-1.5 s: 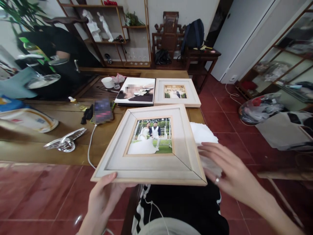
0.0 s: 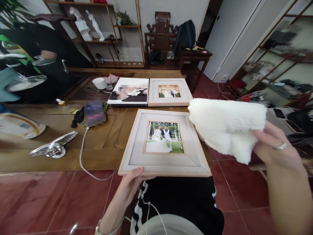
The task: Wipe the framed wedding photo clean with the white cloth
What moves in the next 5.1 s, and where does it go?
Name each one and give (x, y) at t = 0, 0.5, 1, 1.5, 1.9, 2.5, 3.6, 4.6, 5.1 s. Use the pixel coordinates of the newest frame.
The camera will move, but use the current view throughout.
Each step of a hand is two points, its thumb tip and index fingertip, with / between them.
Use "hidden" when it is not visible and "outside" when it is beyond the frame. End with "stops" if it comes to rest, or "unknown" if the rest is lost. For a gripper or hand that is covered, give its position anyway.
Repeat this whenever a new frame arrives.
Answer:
wooden framed wedding photo with green garden background: (164, 138) (165, 138) (166, 139) (166, 140) (167, 132) stops
fluffy white cloth: (228, 125) (237, 117) (227, 112) (194, 129) (192, 118) (188, 112) (189, 108) (188, 107) (194, 147)
left hand: (145, 167)/(143, 152) (143, 165)/(145, 155) (145, 168)/(158, 176) (143, 148)/(136, 133) (143, 134)/(146, 127) (145, 136)/(150, 126) (150, 132)/(155, 125) (143, 133)/(154, 126) (145, 132)/(155, 125)
right hand: (250, 126)/(240, 118) (241, 118)/(259, 97) (227, 124)/(256, 96) (204, 141)/(195, 144) (198, 132)/(192, 129) (186, 125)/(178, 121) (185, 121)/(177, 115) (181, 117)/(174, 111) (195, 169)/(177, 165)

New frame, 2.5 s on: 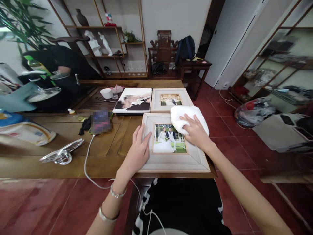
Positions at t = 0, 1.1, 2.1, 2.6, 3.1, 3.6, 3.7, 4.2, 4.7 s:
fluffy white cloth: (189, 119) (189, 115) (188, 115) (195, 155) (189, 117) (193, 154) (191, 150) (180, 156) (186, 112)
left hand: (147, 144)/(152, 134) (151, 139)/(156, 132) (145, 141)/(156, 133) (147, 139)/(156, 132) (151, 138)/(154, 129) stops
right hand: (187, 132)/(179, 129) (186, 128)/(178, 122) (182, 124)/(175, 118) (197, 179)/(179, 174) (180, 126)/(175, 120) (187, 178)/(175, 173) (186, 174)/(173, 166) (166, 175)/(161, 168) (195, 127)/(182, 117)

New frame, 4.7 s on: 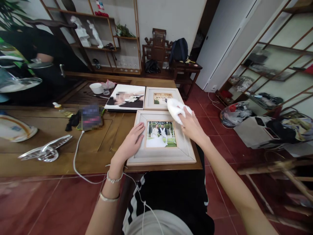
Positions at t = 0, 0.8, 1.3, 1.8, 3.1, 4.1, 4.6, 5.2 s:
fluffy white cloth: (178, 110) (178, 134) (180, 131) (179, 134) (180, 114) (175, 136) (180, 125) (175, 130)
left hand: (145, 134)/(147, 126) (145, 134)/(147, 126) (145, 134)/(148, 126) (144, 134)/(148, 126) (145, 135)/(148, 126) (147, 128)/(150, 121) stops
right hand: (185, 125)/(175, 115) (186, 152)/(168, 146) (183, 148)/(167, 140) (178, 149)/(166, 139) (178, 125)/(170, 116) (176, 154)/(165, 151) (180, 138)/(169, 131) (180, 146)/(163, 142)

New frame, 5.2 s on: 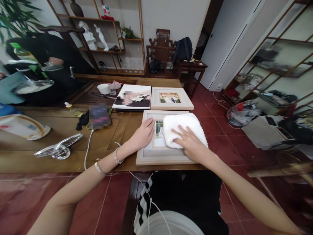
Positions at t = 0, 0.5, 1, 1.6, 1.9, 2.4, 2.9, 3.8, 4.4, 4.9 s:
fluffy white cloth: (183, 130) (185, 116) (187, 150) (183, 113) (183, 134) (181, 130) (175, 130) (167, 141) (169, 149) (206, 142)
right hand: (189, 146)/(172, 142) (186, 129)/(172, 122) (199, 171)/(172, 166) (184, 125)/(170, 118) (190, 150)/(169, 145) (184, 146)/(168, 136) (178, 144)/(161, 140) (159, 159)/(149, 154) (155, 166)/(150, 161) (213, 148)/(206, 148)

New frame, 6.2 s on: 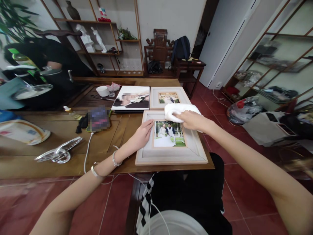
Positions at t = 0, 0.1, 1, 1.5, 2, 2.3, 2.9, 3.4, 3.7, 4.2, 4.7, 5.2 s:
fluffy white cloth: (181, 112) (188, 112) (183, 126) (187, 133) (182, 135) (183, 113) (185, 152) (178, 119) (184, 147) (182, 127) (177, 132) (175, 137)
right hand: (187, 120)/(174, 117) (191, 122)/(179, 119) (186, 137)/(172, 132) (188, 148)/(172, 143) (187, 151)/(169, 141) (181, 125)/(170, 115) (201, 175)/(171, 171) (179, 130)/(164, 128) (193, 165)/(168, 161) (187, 141)/(168, 131) (181, 145)/(163, 143) (188, 154)/(163, 149)

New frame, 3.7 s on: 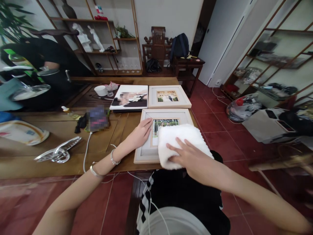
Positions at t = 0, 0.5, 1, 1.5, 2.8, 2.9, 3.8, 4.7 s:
fluffy white cloth: (182, 145) (180, 125) (175, 130) (173, 135) (176, 125) (174, 113) (163, 141) (187, 95)
left hand: (151, 128)/(154, 121) (151, 128)/(154, 121) (151, 128)/(154, 121) (151, 128)/(155, 121) (151, 128)/(155, 120) (152, 128)/(155, 119) (149, 124)/(152, 114) (154, 130)/(155, 121)
right hand: (191, 163)/(167, 159) (186, 139)/(167, 130) (179, 143)/(161, 141) (186, 152)/(162, 147) (178, 139)/(161, 129) (173, 127)/(160, 119) (157, 159)/(148, 157) (199, 112)/(185, 101)

